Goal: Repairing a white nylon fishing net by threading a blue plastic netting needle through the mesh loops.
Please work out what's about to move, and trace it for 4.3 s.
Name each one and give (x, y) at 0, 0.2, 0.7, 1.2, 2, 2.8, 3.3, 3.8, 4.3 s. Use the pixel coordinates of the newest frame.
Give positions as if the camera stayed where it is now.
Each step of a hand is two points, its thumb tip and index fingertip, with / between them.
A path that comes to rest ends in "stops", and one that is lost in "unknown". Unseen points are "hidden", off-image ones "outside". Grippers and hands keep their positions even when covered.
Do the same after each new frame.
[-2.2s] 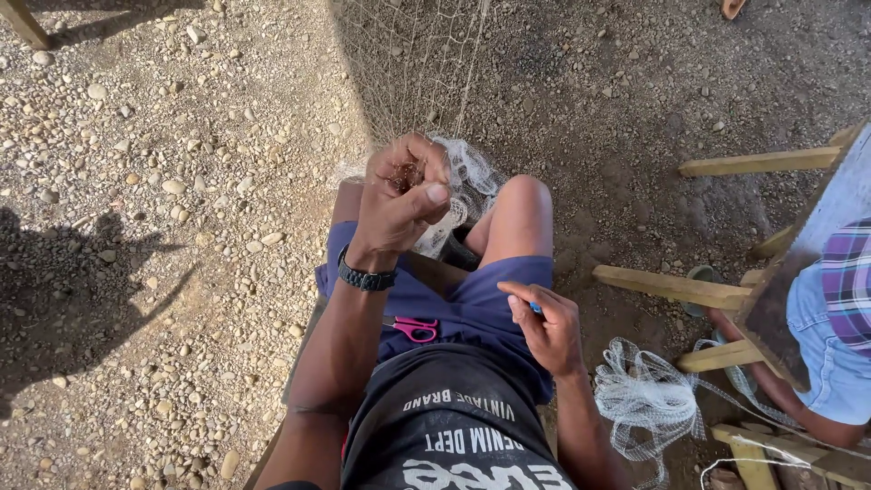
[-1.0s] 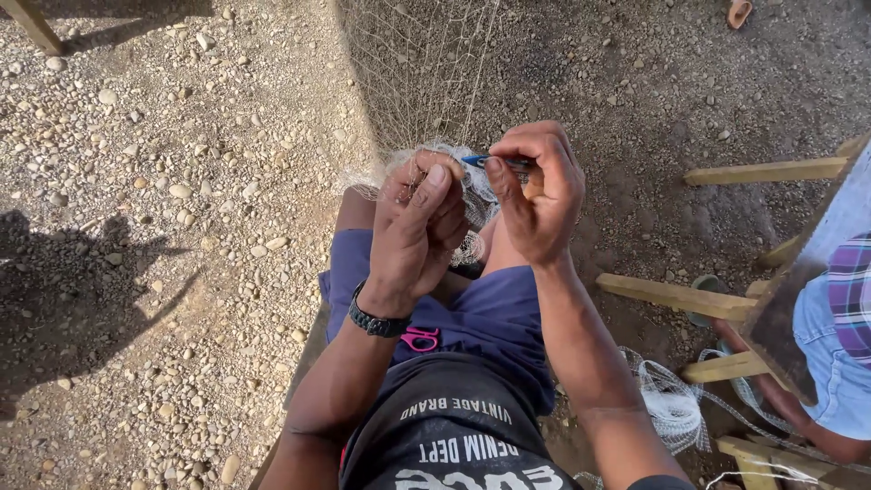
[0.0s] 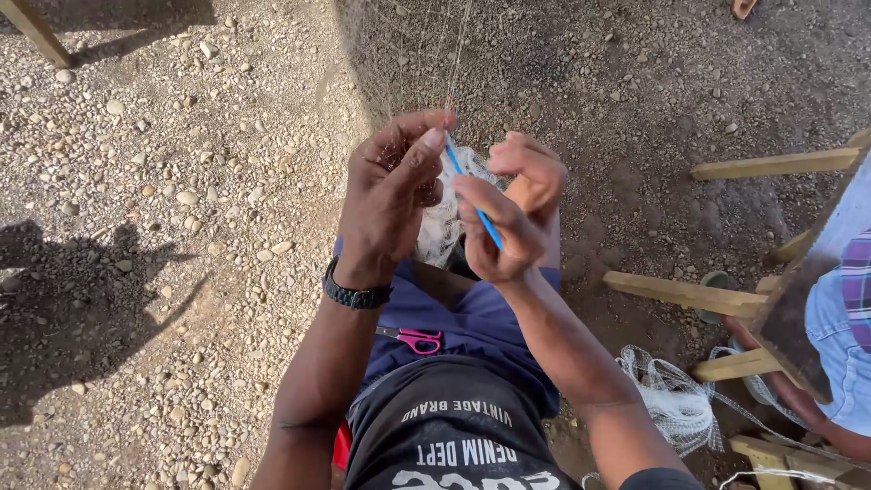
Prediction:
blue plastic netting needle: (472, 192) (635, 308) (577, 193) (465, 222) (492, 249) (553, 286) (522, 333) (474, 341) (507, 117)
white nylon fishing net: (425, 129) (408, 135) (403, 134) (409, 136) (381, 148) (400, 154) (401, 163) (423, 159) (401, 157)
left hand: (431, 131)/(446, 119) (407, 134)/(420, 126) (381, 121)/(400, 118) (379, 136)/(399, 137) (385, 141)/(392, 129) (406, 156)/(414, 150) (435, 171)/(434, 160) (429, 179)/(438, 173) (392, 156)/(423, 193)
right hand: (476, 211)/(457, 183) (650, 334)/(633, 289) (540, 203)/(544, 159) (454, 211)/(447, 195) (463, 252)/(468, 217) (535, 274)/(520, 262) (492, 323)/(471, 315) (487, 381)/(425, 313) (508, 119)/(505, 98)

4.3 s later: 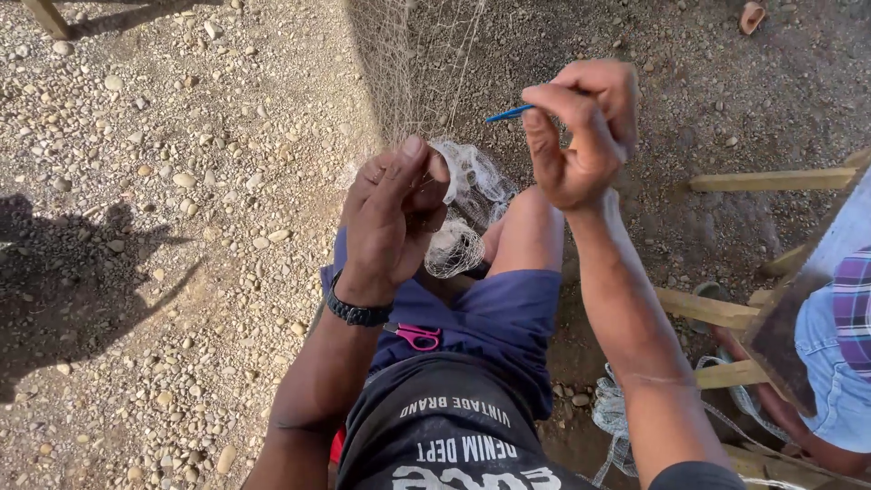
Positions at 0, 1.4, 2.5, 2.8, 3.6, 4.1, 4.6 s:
blue plastic netting needle: (538, 108) (521, 155) (589, 198) (711, 258) (686, 343) (619, 389) (579, 394)
white nylon fishing net: (427, 143) (421, 147) (438, 150) (429, 153) (417, 154) (421, 159) (427, 167)
left hand: (418, 141)/(446, 181) (452, 149)/(463, 179) (480, 172)/(482, 161) (460, 177)/(467, 168) (444, 178)/(450, 167) (450, 188)/(455, 175) (448, 223)/(449, 198)
right hand: (540, 110)/(536, 88) (482, 179)/(480, 154) (619, 212)/(560, 170) (826, 295)/(774, 251) (633, 306)/(624, 295) (589, 371)/(554, 348) (569, 400)/(523, 361)

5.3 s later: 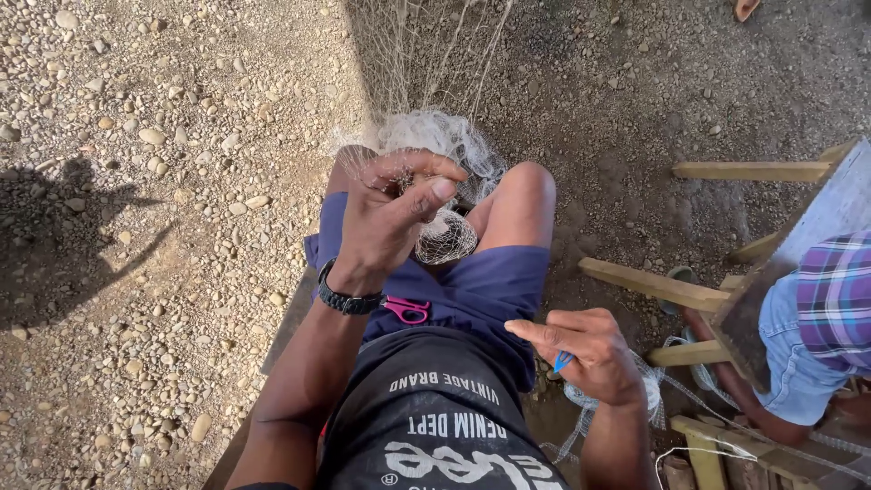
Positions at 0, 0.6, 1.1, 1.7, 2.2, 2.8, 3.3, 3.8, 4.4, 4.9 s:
blue plastic netting needle: (566, 357) (538, 342) (546, 376) (646, 109) (609, 89) (510, 119) (475, 134) (497, 117) (514, 118) (483, 193)
white nylon fishing net: (425, 136) (437, 118) (428, 122) (441, 126) (421, 126) (419, 119) (405, 115) (407, 117) (427, 119) (416, 117)
left hand: (466, 181)/(462, 166) (466, 137)/(471, 128) (470, 171)/(477, 152) (477, 177)/(483, 169) (459, 176)/(471, 171) (449, 180)/(468, 180) (443, 164)/(448, 150) (461, 148)/(459, 127) (468, 157)/(468, 137) (471, 157)/(479, 142)
right hand: (536, 333)/(504, 321) (508, 319)/(481, 301) (504, 351)/(481, 338) (597, 144)/(590, 91) (546, 101)/(541, 114) (452, 235)/(482, 144) (447, 191)/(497, 168) (532, 206)/(575, 190) (487, 187)/(497, 149) (474, 279)/(463, 275)

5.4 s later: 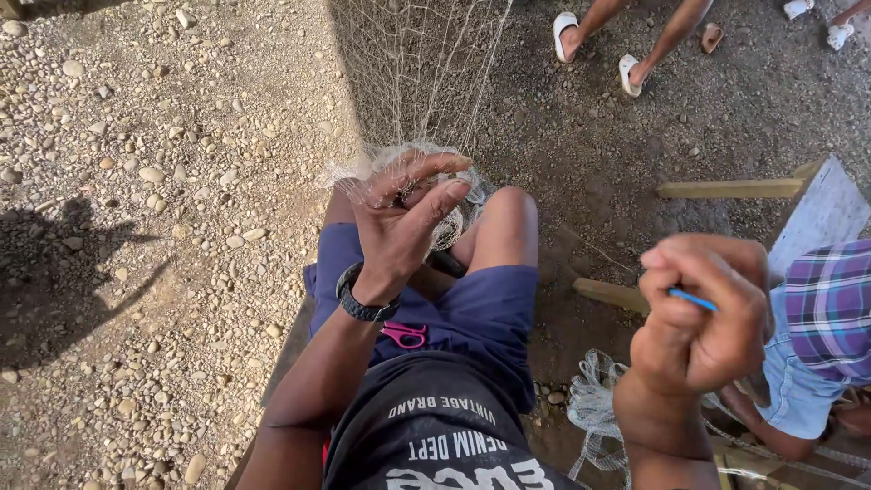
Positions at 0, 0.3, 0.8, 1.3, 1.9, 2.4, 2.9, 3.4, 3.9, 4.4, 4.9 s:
blue plastic netting needle: (694, 299) (641, 307) (684, 384) (522, 401) (454, 406) (646, 115) (496, 170) (472, 175) (474, 164) (472, 150) (468, 148)
white nylon fishing net: (419, 150) (419, 151) (416, 152) (431, 172) (431, 162) (424, 155) (414, 159) (417, 158) (418, 156) (414, 150) (411, 148)
left hand: (463, 188)/(465, 168) (457, 186)/(452, 163) (442, 181)/(443, 171) (449, 224)/(460, 211) (404, 184)/(462, 203) (446, 197)/(458, 190) (451, 197)/(459, 194) (460, 190)/(467, 184) (460, 182)/(466, 175) (470, 171)/(470, 158) (470, 163)/(466, 145)
right hand: (680, 306)/(659, 258) (603, 294)/(592, 271) (638, 358)/(616, 343) (495, 393)/(485, 371) (411, 445)/(387, 382) (631, 122)/(616, 92) (491, 174)/(499, 156) (491, 175)/(480, 151) (485, 168)/(474, 145) (468, 172)/(460, 149) (478, 198)/(476, 184)

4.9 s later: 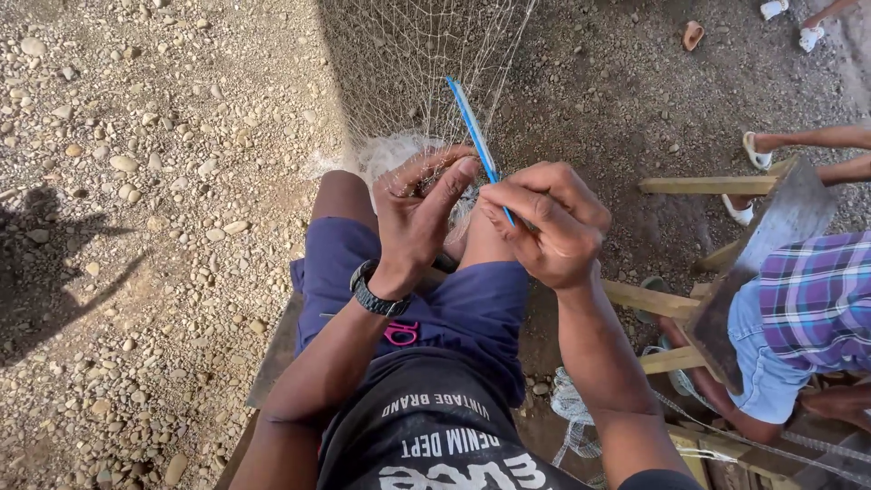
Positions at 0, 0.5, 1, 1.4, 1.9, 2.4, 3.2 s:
blue plastic netting needle: (479, 147) (480, 146) (733, 352) (632, 286) (516, 380) (519, 345) (505, 321)
white nylon fishing net: (416, 144) (417, 144) (411, 145) (414, 149) (423, 169) (438, 156) (428, 157)
left hand: (478, 162)/(473, 142) (480, 165)/(473, 146) (445, 172)/(447, 154) (437, 184)/(442, 168) (462, 226)/(460, 221) (455, 176)/(462, 155) (438, 175)/(429, 165)
right hand: (488, 198)/(486, 184) (472, 256)/(479, 187) (809, 450)/(807, 385) (605, 274)/(600, 242) (498, 347)/(471, 334) (497, 314)/(478, 289) (486, 293)/(471, 270)

